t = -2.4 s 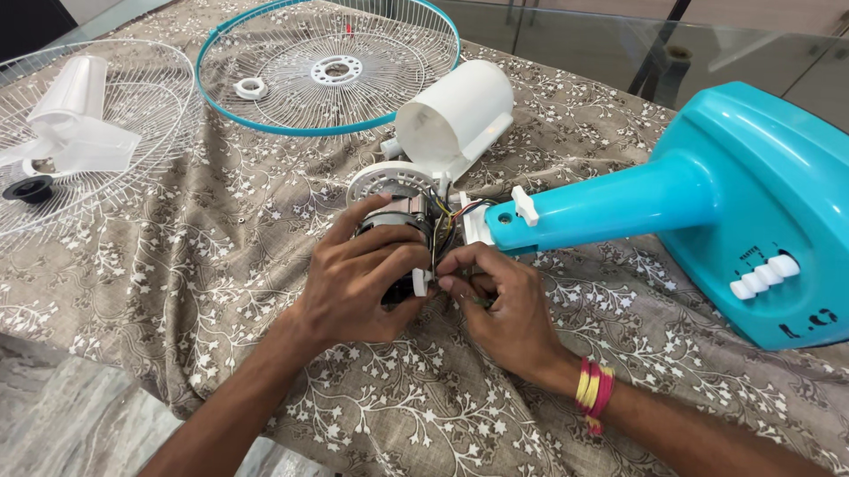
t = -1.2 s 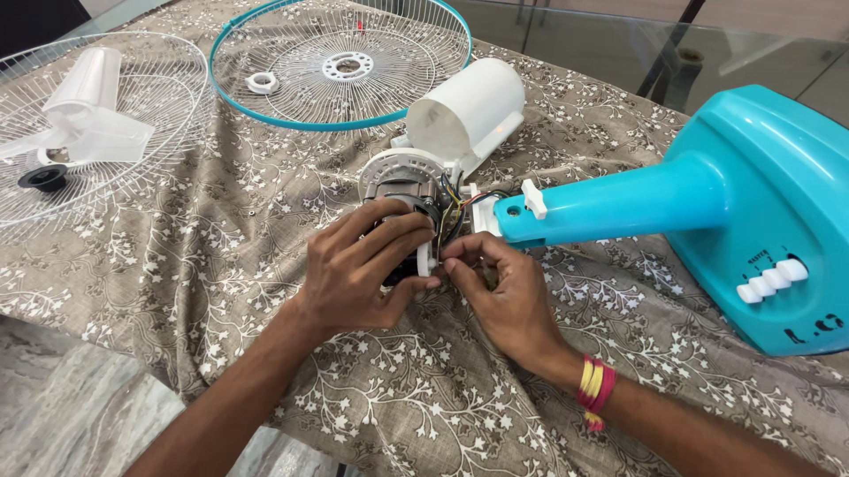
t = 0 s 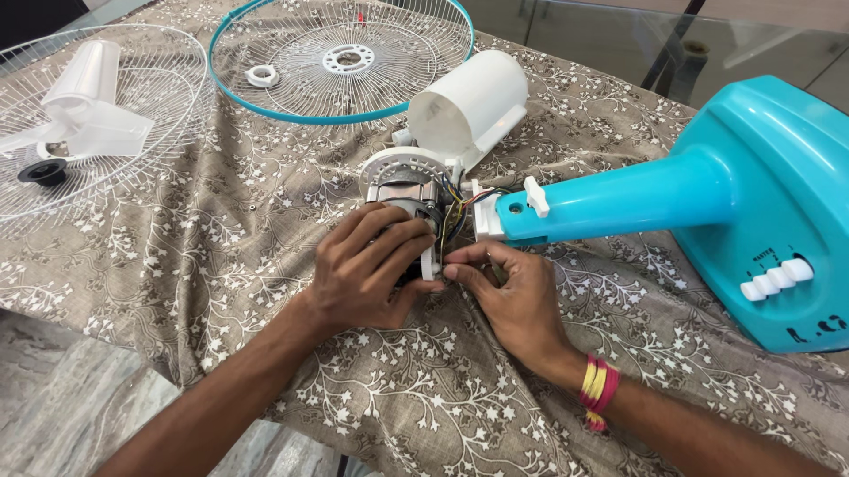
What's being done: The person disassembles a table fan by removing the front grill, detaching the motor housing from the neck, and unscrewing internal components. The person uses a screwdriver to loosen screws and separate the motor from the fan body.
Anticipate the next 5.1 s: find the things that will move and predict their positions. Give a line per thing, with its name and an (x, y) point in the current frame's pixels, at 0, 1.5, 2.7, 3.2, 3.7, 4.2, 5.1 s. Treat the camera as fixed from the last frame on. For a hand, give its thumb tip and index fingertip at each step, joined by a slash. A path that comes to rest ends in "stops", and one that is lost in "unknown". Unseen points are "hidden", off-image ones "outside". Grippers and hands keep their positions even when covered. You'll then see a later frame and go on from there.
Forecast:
left hand: (445, 275)/(429, 236) (444, 278)/(427, 239) (442, 292)/(430, 254) (440, 295)/(433, 258) (446, 304)/(449, 254) (444, 302)/(446, 256) (430, 290)/(446, 270)
right hand: (450, 271)/(451, 264) (449, 263)/(470, 280) (457, 268)/(468, 290) (453, 273)/(460, 298) (467, 292)/(462, 284) (457, 278)/(457, 292) (523, 288)/(518, 268)

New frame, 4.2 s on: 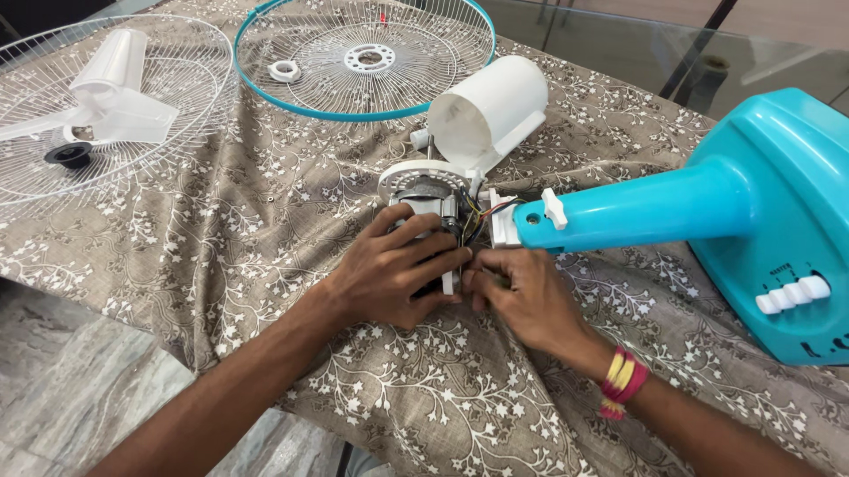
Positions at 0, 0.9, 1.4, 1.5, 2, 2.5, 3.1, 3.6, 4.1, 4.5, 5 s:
green-handled screwdriver: hidden (520, 277) (519, 275) (519, 275) (519, 276) (521, 274) (519, 279) (523, 279) (519, 283) (524, 291) (651, 249)
left hand: (457, 300)/(462, 255) (444, 288)/(460, 269) (441, 290)/(460, 270) (441, 289)/(461, 270) (441, 286)/(461, 270) (441, 285)/(461, 270) (439, 291)/(461, 268) (438, 289)/(462, 269) (438, 286)/(466, 266) (447, 292)/(469, 267) (418, 191)/(384, 186)
right hand: (471, 277)/(470, 291) (536, 290)/(532, 270) (537, 287)/(529, 263) (537, 288)/(530, 263) (535, 287)/(528, 263) (537, 286)/(533, 263) (533, 278)/(529, 268) (523, 288)/(518, 272) (521, 276)/(522, 302) (528, 276)/(532, 314) (626, 262)/(666, 241)

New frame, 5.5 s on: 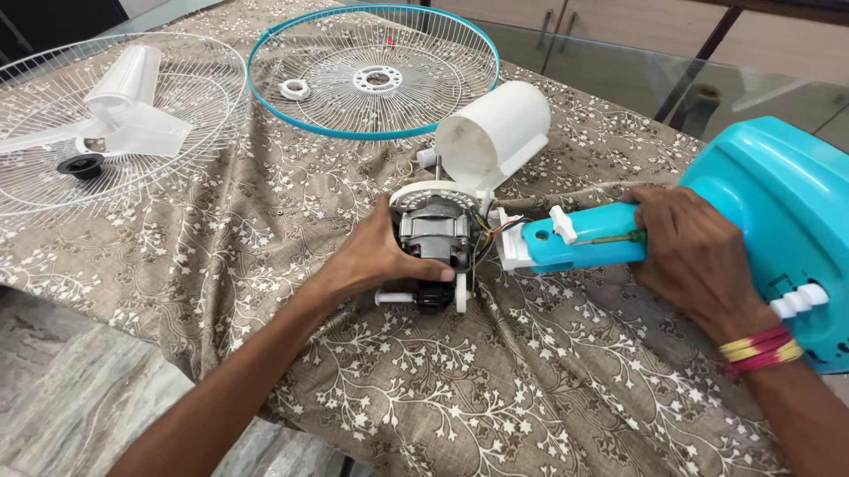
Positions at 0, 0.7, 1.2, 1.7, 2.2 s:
green-handled screwdriver: (631, 237) (624, 205) (616, 229) (548, 303) (542, 294)
turquoise fan base and neck: (746, 216) (748, 191) (732, 214) stops
left hand: (446, 281)/(399, 199) (452, 287)/(405, 192) (451, 285)/(411, 193) (460, 279)/(423, 175) (466, 313)/(487, 273)
right hand: (646, 228)/(639, 207) (647, 245)/(626, 204) (630, 238)/(621, 203) (561, 311)/(558, 280) (549, 305)/(538, 281)

